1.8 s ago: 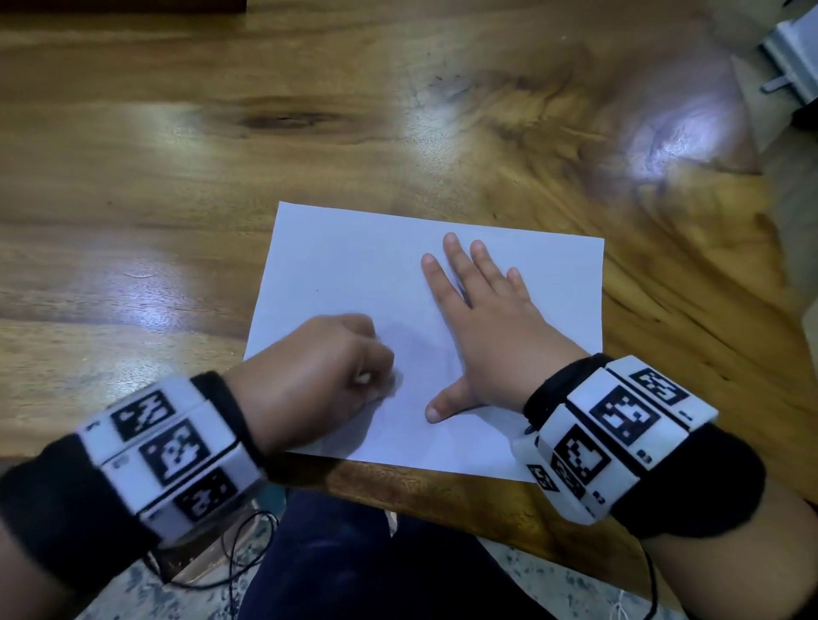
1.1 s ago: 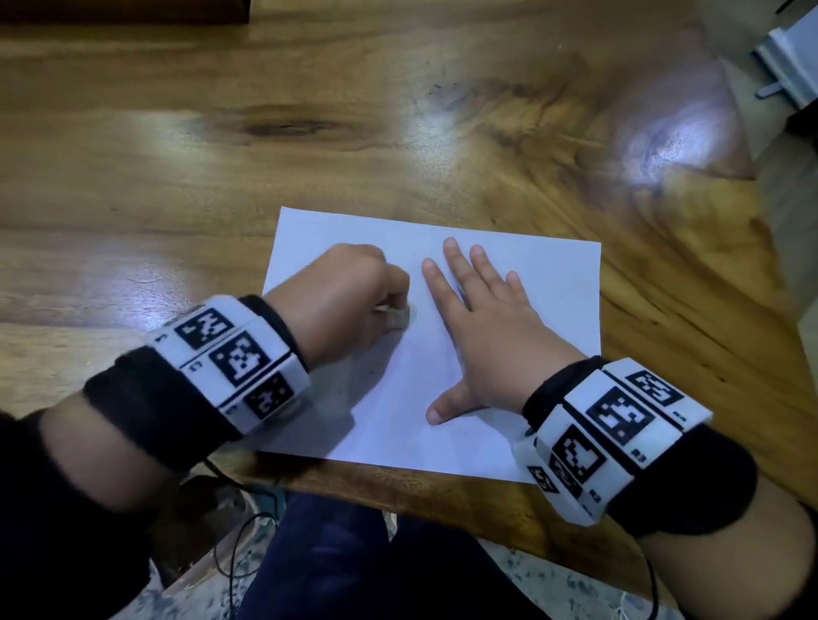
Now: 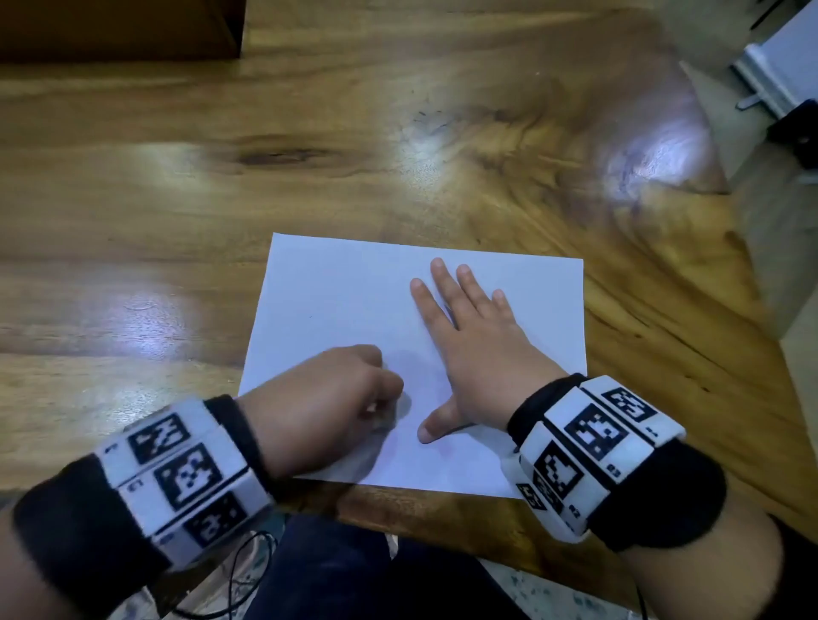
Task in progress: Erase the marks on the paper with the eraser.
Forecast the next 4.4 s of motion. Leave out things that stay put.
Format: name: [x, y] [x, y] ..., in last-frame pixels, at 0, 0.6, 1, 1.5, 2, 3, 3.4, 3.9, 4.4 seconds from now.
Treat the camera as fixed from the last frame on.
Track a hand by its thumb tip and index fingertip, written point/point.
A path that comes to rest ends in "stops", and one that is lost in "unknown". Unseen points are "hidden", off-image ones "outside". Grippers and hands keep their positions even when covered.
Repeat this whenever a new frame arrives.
small white eraser: [389, 408] [395, 337] [379, 362] [396, 336] [403, 369] [353, 350] [408, 289] [405, 380] [394, 390]
white sheet of paper: [409, 360] [411, 361] [411, 362] [411, 361] [411, 361] [394, 380] stops
left hand: [396, 415]/[387, 421] [403, 325]/[393, 330] [386, 368]/[377, 376] [404, 322]/[394, 325] [403, 366]/[398, 374] [349, 334]/[355, 319] [409, 283]/[408, 283] [414, 380]/[402, 382] [396, 380]/[400, 379]
right hand: [414, 436]/[416, 276] [415, 437]/[415, 274] [414, 436]/[416, 276] [415, 437]/[413, 275] [413, 435]/[414, 275] [433, 424]/[457, 275] [425, 422]/[426, 270] stops

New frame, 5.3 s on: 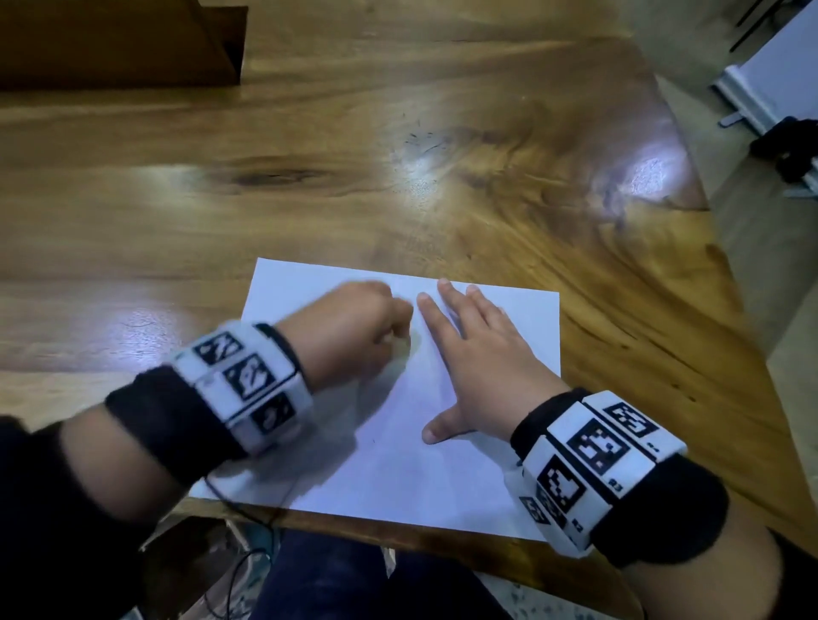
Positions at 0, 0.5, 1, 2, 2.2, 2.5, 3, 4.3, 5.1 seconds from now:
small white eraser: [400, 344] [393, 349] [397, 373] [379, 456] [393, 405] [409, 451] [398, 477] [411, 402] [393, 455]
left hand: [402, 339]/[400, 341] [403, 337]/[395, 338] [396, 372]/[390, 376] [357, 471]/[355, 475] [399, 403]/[384, 417] [400, 465]/[396, 471] [385, 479]/[379, 491] [407, 405]/[400, 411] [404, 449]/[393, 460]
right hand: [417, 435]/[419, 286] [417, 436]/[419, 288] [418, 438]/[420, 290] [425, 460]/[419, 292] stops

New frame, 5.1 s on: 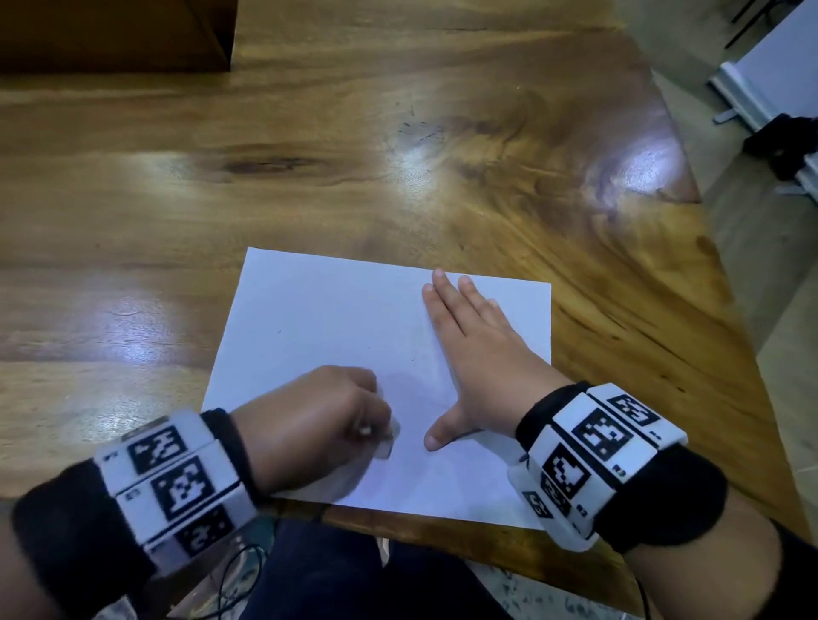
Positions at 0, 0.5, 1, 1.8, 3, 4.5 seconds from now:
small white eraser: [383, 444] [412, 386] [387, 362] [396, 282] [407, 288] [427, 326]
left hand: [394, 438]/[384, 449] [412, 380]/[403, 390] [391, 359]/[399, 354] [404, 272]/[400, 257] [412, 278]/[407, 279] [425, 323]/[421, 326]
right hand: [419, 447]/[427, 280] [418, 444]/[426, 277] [420, 438]/[434, 277] [416, 431]/[428, 279] stops

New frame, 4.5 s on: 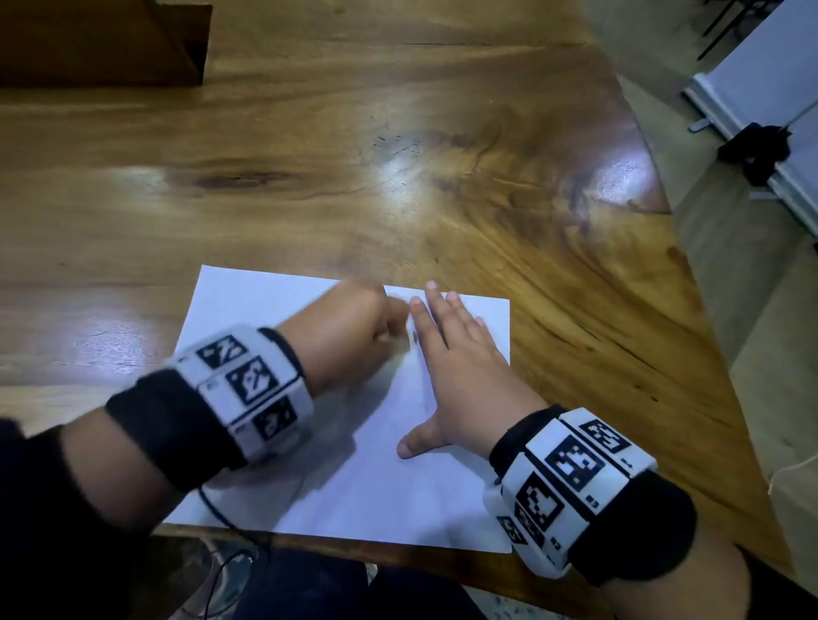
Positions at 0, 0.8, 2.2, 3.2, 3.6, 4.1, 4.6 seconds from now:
small white eraser: [400, 341] [386, 334] [401, 314] [332, 376] [326, 341] [357, 454] [359, 407]
white sheet of paper: [341, 403] [339, 403] [338, 402] [338, 404] [329, 374] stops
left hand: [398, 339]/[395, 342] [392, 321]/[381, 328] [404, 303]/[400, 298] [332, 363]/[333, 363] [329, 336]/[328, 330] [365, 461]/[351, 469] [369, 418]/[359, 420]
right hand: [391, 450]/[413, 289] [393, 451]/[415, 289] [392, 453]/[413, 292] [393, 454]/[432, 305] [399, 464]/[428, 308] stops

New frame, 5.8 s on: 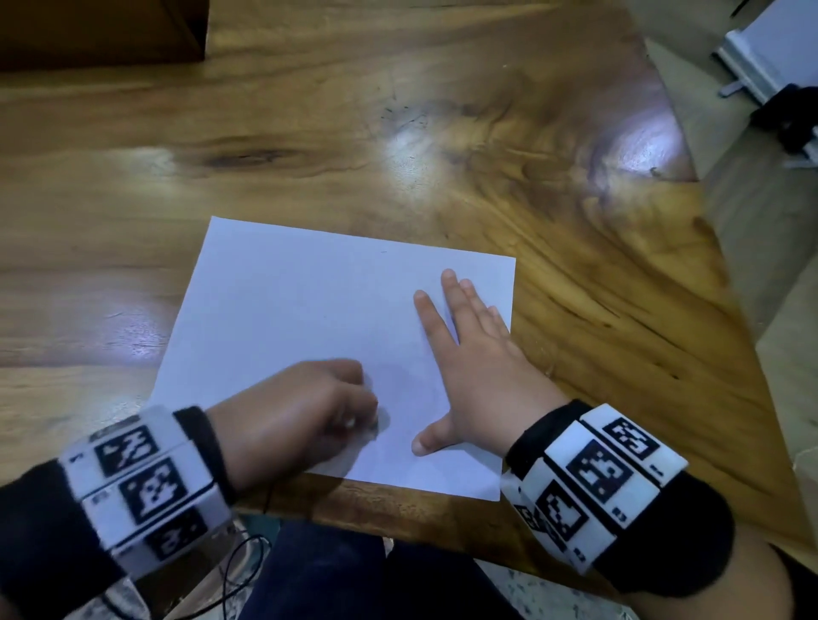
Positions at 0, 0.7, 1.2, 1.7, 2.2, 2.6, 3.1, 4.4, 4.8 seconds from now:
small white eraser: [368, 427] [416, 350] [419, 351] [379, 397] [403, 364] [383, 335] [380, 317] [424, 356] [428, 358]
left hand: [367, 434]/[366, 441] [424, 361]/[409, 367] [407, 361]/[398, 366] [377, 411]/[370, 410] [406, 372]/[399, 383] [391, 322]/[390, 326] [390, 306]/[389, 302] [419, 362]/[402, 362] [429, 357]/[411, 359]
right hand: [406, 447]/[419, 283] [405, 446]/[421, 282] [405, 449]/[422, 281] [406, 448]/[424, 283] [405, 446]/[423, 280] [429, 424]/[446, 278] [424, 415]/[450, 269] stops

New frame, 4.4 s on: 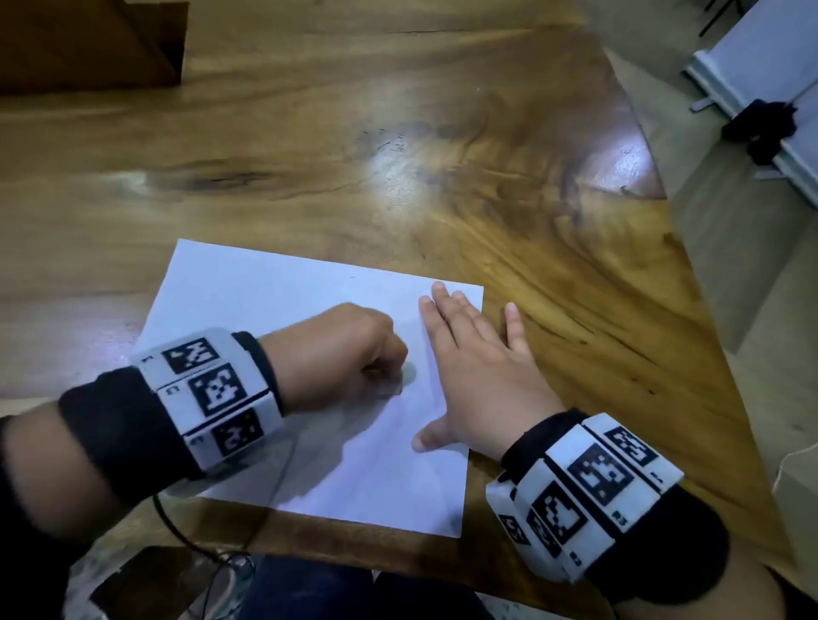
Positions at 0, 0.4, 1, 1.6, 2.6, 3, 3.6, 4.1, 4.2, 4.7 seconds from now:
small white eraser: [400, 378] [404, 380] [379, 406] [382, 321] [389, 318] [387, 441] [384, 384] [411, 399] [402, 468] [413, 464]
left hand: [395, 384]/[379, 385] [405, 379]/[388, 382] [380, 407]/[382, 405] [395, 322]/[386, 314] [401, 318]/[396, 307] [383, 438]/[379, 442] [384, 393]/[373, 401] [407, 398]/[400, 408] [406, 467]/[406, 476] [408, 470]/[402, 467]
right hand: [403, 438]/[423, 284] [404, 437]/[426, 283] [403, 441]/[425, 287] [403, 441]/[425, 288] [412, 465]/[439, 299] stops

